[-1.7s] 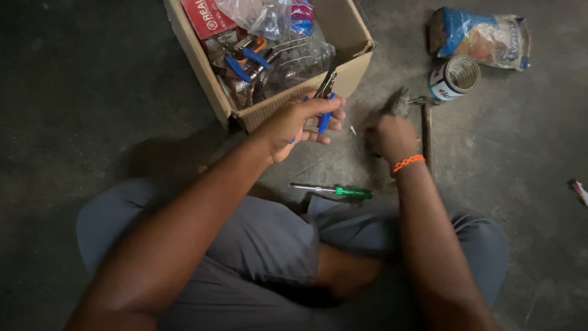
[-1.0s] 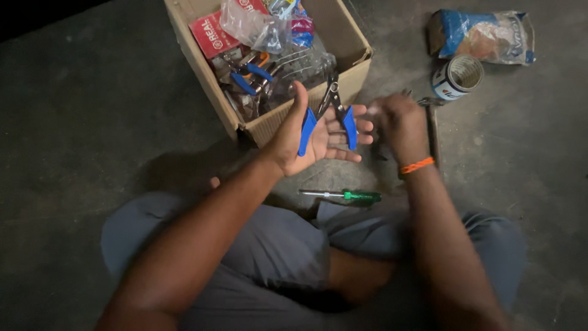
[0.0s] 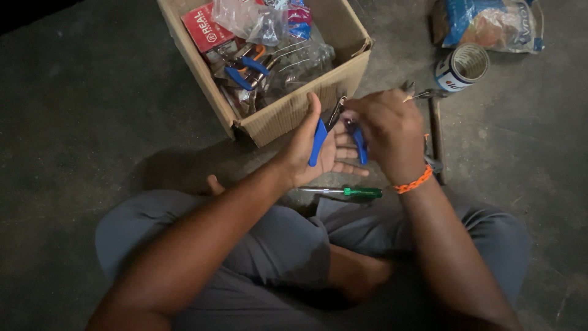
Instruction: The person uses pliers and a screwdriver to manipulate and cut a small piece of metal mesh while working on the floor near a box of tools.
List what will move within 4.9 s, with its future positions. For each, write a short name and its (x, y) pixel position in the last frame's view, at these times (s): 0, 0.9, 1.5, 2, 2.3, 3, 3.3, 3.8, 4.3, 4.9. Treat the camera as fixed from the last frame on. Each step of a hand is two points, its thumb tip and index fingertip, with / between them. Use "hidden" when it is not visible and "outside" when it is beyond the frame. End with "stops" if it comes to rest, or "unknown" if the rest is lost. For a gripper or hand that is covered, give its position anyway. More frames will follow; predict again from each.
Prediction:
blue-handled wire cutter pliers: (335, 120) (336, 119) (329, 116) (328, 112) (329, 112) (330, 125) (326, 128) (324, 126) (330, 127) (325, 120)
left hand: (308, 93)/(365, 118) (304, 93)/(366, 119) (308, 94)/(349, 120) (299, 90)/(341, 124) (301, 90)/(344, 127) (311, 131)/(317, 107) (315, 128)/(322, 103) (318, 135)/(318, 105) (314, 126)/(322, 101) (313, 124)/(313, 99)
right hand: (356, 115)/(348, 102) (365, 121)/(348, 103) (357, 140)/(334, 113) (345, 141)/(328, 110) (352, 135)/(345, 103) (360, 126)/(359, 116) (339, 127)/(338, 120) (333, 127)/(333, 115) (364, 102)/(357, 97) (316, 145)/(316, 138)

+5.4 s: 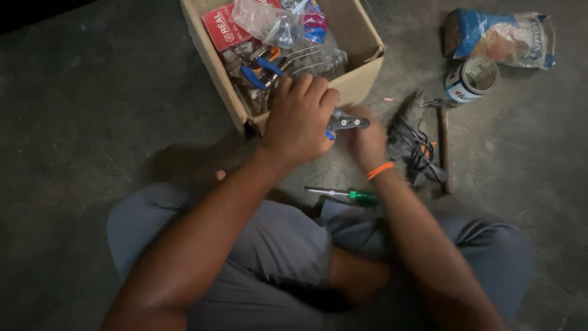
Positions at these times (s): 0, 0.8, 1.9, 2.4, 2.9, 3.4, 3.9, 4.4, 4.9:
blue-handled wire cutter pliers: (339, 123) (334, 127) (335, 126) (340, 113) (357, 124) (354, 129) stops
left hand: (329, 123)/(331, 104) (326, 132)/(330, 108) (325, 130)/(330, 105) (340, 131)/(333, 115) (349, 141)/(358, 144) (351, 138)/(372, 145) (352, 136)/(381, 151) stops
right hand: (346, 129)/(345, 118) (344, 133)/(346, 122) (342, 130)/(348, 120) (405, 87)/(405, 86) (368, 143)/(373, 78) (369, 129)/(363, 93) (366, 123)/(358, 99) (358, 129)/(362, 94) (365, 129)/(363, 92)

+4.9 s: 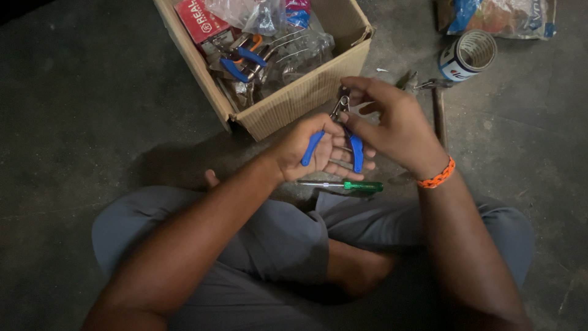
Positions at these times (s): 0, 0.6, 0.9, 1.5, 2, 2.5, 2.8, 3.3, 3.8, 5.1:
blue-handled wire cutter pliers: (338, 120) (337, 119) (337, 117) (335, 115) (331, 111) (328, 99) (315, 92) (302, 67) (293, 46) (293, 110)
left hand: (338, 123)/(367, 142) (334, 124)/(353, 137) (334, 127)/(345, 138) (332, 127)/(342, 136) (333, 122)/(339, 121) (326, 119)/(319, 86) (313, 108)/(303, 87) (302, 83)/(309, 90) (294, 66)/(306, 55) (293, 116)/(313, 98)
right hand: (348, 118)/(344, 79) (344, 118)/(343, 81) (344, 118)/(343, 83) (338, 116)/(357, 66) (337, 115)/(363, 65) (342, 112)/(387, 72) (341, 117)/(346, 104) (336, 133)/(335, 124) (329, 141)/(326, 134) unknown

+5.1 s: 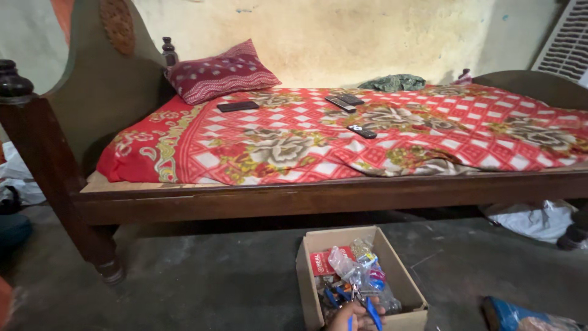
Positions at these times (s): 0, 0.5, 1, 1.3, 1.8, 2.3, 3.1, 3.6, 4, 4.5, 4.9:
blue-handled wire cutter pliers: (360, 303) (381, 319) (384, 306) (385, 297) (386, 311) (387, 316) (378, 311) (378, 301) (384, 305) (386, 308) (385, 311)
left hand: (360, 307)/(377, 299) (371, 315)/(388, 310) (356, 287)/(376, 289) (370, 288)/(392, 296) (373, 292)/(409, 319) (375, 299)/(406, 326) (355, 288)/(399, 308) (363, 282)/(402, 305) (370, 287)/(405, 316) (372, 289)/(403, 317) (375, 294)/(393, 314)

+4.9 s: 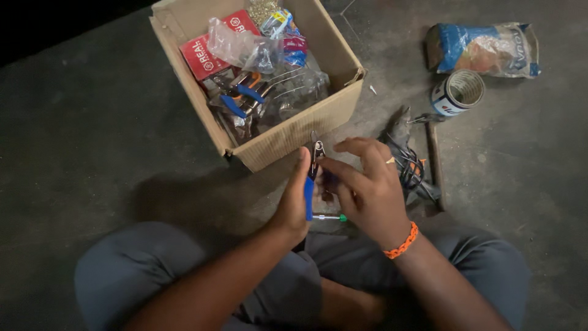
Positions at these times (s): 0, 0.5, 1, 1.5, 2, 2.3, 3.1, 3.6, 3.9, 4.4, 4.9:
blue-handled wire cutter pliers: (316, 167) (316, 162) (320, 151) (319, 148) (321, 154) (319, 151) (319, 149) (324, 150) (321, 155) (330, 156) (301, 156)
left hand: (300, 151)/(327, 166) (303, 152)/(338, 161) (325, 158)/(339, 158) (317, 146)/(345, 153) (306, 146)/(346, 157) (333, 161)/(342, 162) (339, 160)/(337, 169) (321, 153)/(339, 168) (282, 134)/(331, 169) (329, 165)/(317, 146) (291, 161)/(287, 142)
right hand: (342, 180)/(323, 158) (331, 188)/(318, 155) (338, 193)/(327, 166) (340, 194)/(327, 152) (342, 188)/(323, 152) (337, 195)/(330, 178) (343, 191)/(331, 174) (354, 184)/(327, 157) (357, 187)/(332, 158) (391, 150)/(383, 127) (318, 188)/(312, 184)

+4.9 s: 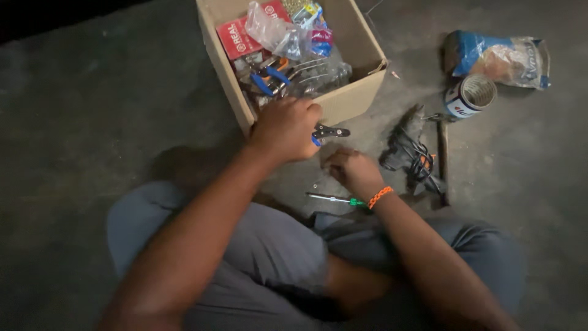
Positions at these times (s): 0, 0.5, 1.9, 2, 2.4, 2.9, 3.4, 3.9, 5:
blue-handled wire cutter pliers: (324, 133) (328, 132) (331, 150) (331, 149) (331, 150) (336, 139) (325, 115) (335, 120) (328, 136)
left hand: (315, 138)/(313, 119) (316, 136)/(316, 120) (322, 151)/(325, 136) (321, 149)/(325, 136) (325, 155)/(327, 135) (324, 146)/(323, 124) (320, 125)/(315, 107) (331, 133)/(326, 127) (330, 137)/(334, 149)
right hand: (332, 171)/(327, 167) (314, 182)/(311, 175) (341, 152)/(337, 143) (341, 152)/(338, 143) (337, 154)/(337, 143) (383, 120)/(385, 115) (372, 131)/(371, 126) (355, 142)/(348, 127) (356, 143)/(350, 131)

